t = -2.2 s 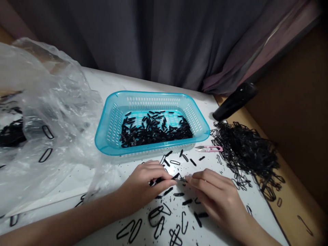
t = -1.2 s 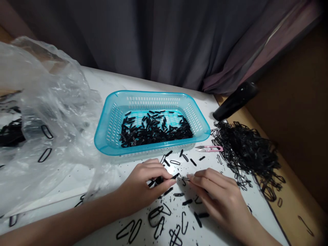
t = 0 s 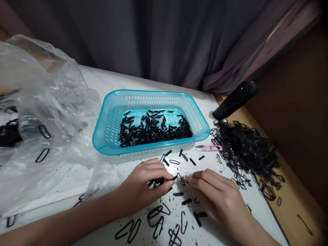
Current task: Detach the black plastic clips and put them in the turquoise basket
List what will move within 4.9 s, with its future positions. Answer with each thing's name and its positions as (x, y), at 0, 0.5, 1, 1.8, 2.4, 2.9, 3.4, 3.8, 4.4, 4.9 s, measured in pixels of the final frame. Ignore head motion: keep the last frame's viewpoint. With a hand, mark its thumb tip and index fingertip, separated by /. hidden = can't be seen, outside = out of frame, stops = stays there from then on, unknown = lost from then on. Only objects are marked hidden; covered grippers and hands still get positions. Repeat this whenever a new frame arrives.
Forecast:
black-handled metal snips: (186, 180) (188, 184) (190, 183) (203, 173) (202, 166) (197, 165) (185, 176) (185, 176) (184, 177) (184, 179)
left hand: (174, 181)/(175, 184) (174, 182)/(177, 185) (174, 182)/(172, 187) (174, 177)/(170, 181) (163, 157)/(167, 173) (164, 162)/(166, 172) (169, 174)/(170, 188) (168, 173)/(171, 182) (170, 175)/(171, 186) (171, 177)/(162, 195)
right hand: (195, 186)/(186, 185) (194, 189)/(187, 190) (197, 188)/(188, 185) (201, 175)/(197, 173) (198, 166)/(195, 164) (198, 168)/(192, 168) (193, 182)/(185, 177) (192, 185)/(186, 175) (192, 184)/(183, 177) (192, 184)/(183, 179)

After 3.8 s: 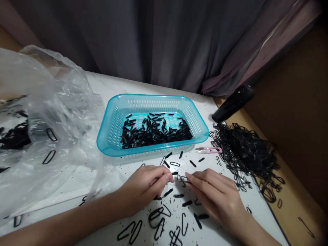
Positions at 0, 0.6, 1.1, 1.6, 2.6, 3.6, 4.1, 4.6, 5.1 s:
black-handled metal snips: (185, 177) (184, 178) (184, 180) (193, 186) (190, 184) (190, 183) (189, 182) (187, 187) (183, 196)
black plastic clip: (174, 174) (176, 175) (174, 176) (175, 181) (176, 182) (176, 180) (176, 179) (175, 186) (173, 197)
left hand: (169, 174)/(171, 184) (171, 176)/(172, 187) (172, 179)/(163, 197) (171, 181)/(164, 202) (172, 180)/(164, 202) (170, 178)/(165, 196) (170, 179)/(165, 196) (172, 187)/(167, 201) (173, 190)/(161, 201)
right hand: (192, 186)/(187, 176) (192, 185)/(184, 178) (192, 185)/(183, 181) (190, 189)/(183, 185) (196, 188)/(187, 184) (197, 189)/(187, 184) (196, 187)/(187, 184) (193, 191)/(185, 191) (192, 199)/(183, 202)

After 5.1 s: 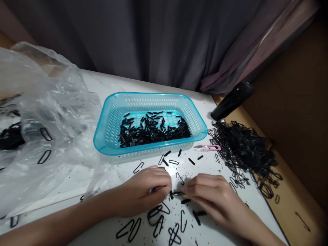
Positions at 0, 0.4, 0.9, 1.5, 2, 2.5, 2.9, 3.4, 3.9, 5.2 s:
black-handled metal snips: (181, 193) (189, 200) (188, 181) (195, 160) (188, 157) (186, 161) (186, 172) (185, 174) (183, 173) (194, 180)
black plastic clip: (171, 195) (171, 186) (170, 176) hidden hidden hidden hidden hidden hidden hidden
left hand: (171, 188)/(160, 199) (170, 180)/(158, 194) (164, 171)/(160, 187) (149, 145)/(158, 135) (165, 162)/(167, 170) (164, 159)/(167, 168) (173, 177)/(176, 167) (171, 173)/(169, 185) (173, 174)/(170, 187) (172, 178)/(171, 193)
right hand: (190, 196)/(181, 199) (192, 201)/(186, 200) (196, 187)/(187, 184) (196, 162)/(191, 160) (192, 160)/(186, 158) (195, 165)/(185, 162) (189, 177)/(183, 173) (191, 178)/(183, 173) (191, 179)/(182, 174) (186, 182)/(183, 183)

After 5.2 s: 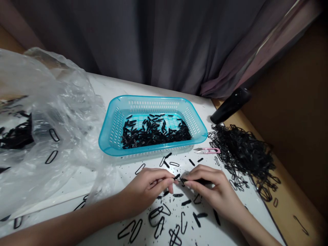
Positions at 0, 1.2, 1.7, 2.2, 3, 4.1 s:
black-handled metal snips: (195, 181) (187, 180) (186, 179) (185, 181) stops
right hand: (187, 184)/(184, 184) (196, 185)/(185, 180) stops

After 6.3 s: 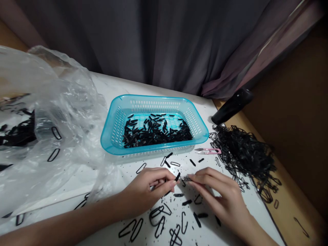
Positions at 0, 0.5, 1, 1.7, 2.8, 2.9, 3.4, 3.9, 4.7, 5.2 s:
black-handled metal snips: (190, 180) (195, 182) (200, 179) (202, 176) (199, 177) (195, 179) (189, 179) (187, 180) (194, 180) (189, 177)
black plastic clip: hidden hidden hidden hidden (171, 165) (171, 166) (172, 170) (172, 171) (176, 177) (176, 174)
left hand: (175, 181)/(175, 192) (175, 182)/(172, 195) (175, 181)/(173, 195) (166, 160)/(171, 159) (166, 165)/(167, 166) (167, 166)/(166, 166) (166, 169)/(164, 174) (164, 171)/(165, 176) (172, 171)/(161, 172) (171, 171)/(159, 172)
right hand: (195, 185)/(187, 181) (187, 184)/(186, 185) (195, 180)/(191, 178) (198, 177)/(192, 174) (193, 180)/(187, 176) (191, 181)/(186, 178) (185, 182)/(180, 179) (185, 183)/(179, 179) (188, 181)/(184, 181) (194, 183)/(187, 180)

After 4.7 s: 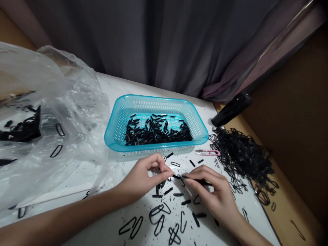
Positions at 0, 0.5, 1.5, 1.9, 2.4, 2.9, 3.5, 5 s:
black-handled metal snips: (194, 180) (188, 177) (187, 184) (186, 182) (187, 179) (190, 177) (192, 176) (186, 178)
black plastic clip: (176, 176) (176, 173) (174, 180) (176, 182) (177, 177) (164, 139) hidden hidden
left hand: (173, 171)/(161, 171) (171, 170)/(159, 171) (172, 171)/(160, 174) (173, 177)/(176, 179) (172, 174)/(174, 176) (158, 143)/(163, 139) (169, 173)/(173, 160) (169, 174)/(166, 180)
right hand: (188, 181)/(184, 180) (193, 183)/(186, 180) (190, 186)/(182, 187) (192, 187)/(184, 186) (196, 184)/(186, 183) (195, 182)/(189, 179) (194, 180)/(188, 177) (193, 183)/(183, 181)

